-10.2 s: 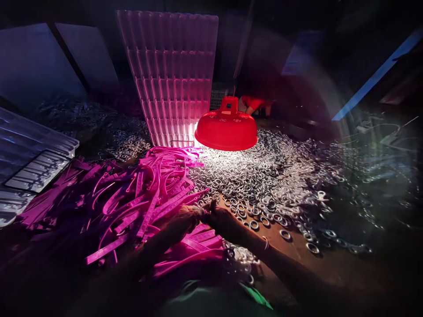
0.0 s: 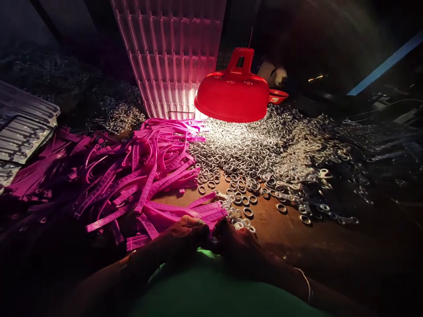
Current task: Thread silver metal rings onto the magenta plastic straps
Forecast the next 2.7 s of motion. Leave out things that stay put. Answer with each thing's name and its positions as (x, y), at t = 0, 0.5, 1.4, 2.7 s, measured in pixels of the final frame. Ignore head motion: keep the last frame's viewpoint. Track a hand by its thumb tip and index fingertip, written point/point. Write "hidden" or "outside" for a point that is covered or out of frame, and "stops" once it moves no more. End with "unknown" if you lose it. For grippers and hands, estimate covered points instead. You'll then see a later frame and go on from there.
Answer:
left hand: (211, 225)/(199, 242) (212, 230)/(204, 249) (210, 232)/(200, 250) (185, 185)/(185, 175)

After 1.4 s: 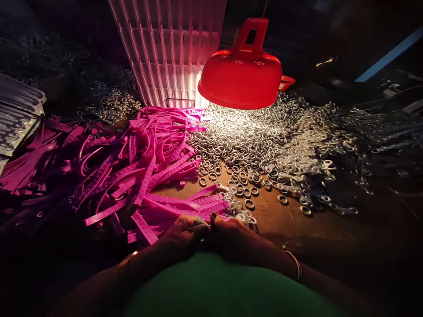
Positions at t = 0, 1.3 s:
left hand: (213, 226)/(202, 243) (185, 178)/(185, 167)
right hand: (218, 240)/(213, 239) (224, 154)/(216, 145)

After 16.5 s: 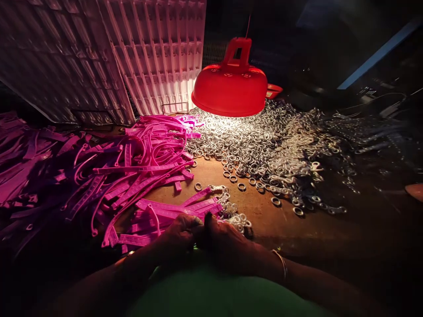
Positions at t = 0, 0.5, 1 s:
magenta plastic strap: (201, 229) (204, 214) (201, 221)
left hand: (209, 227)/(198, 241) (208, 217)/(202, 229) (208, 224)/(202, 233)

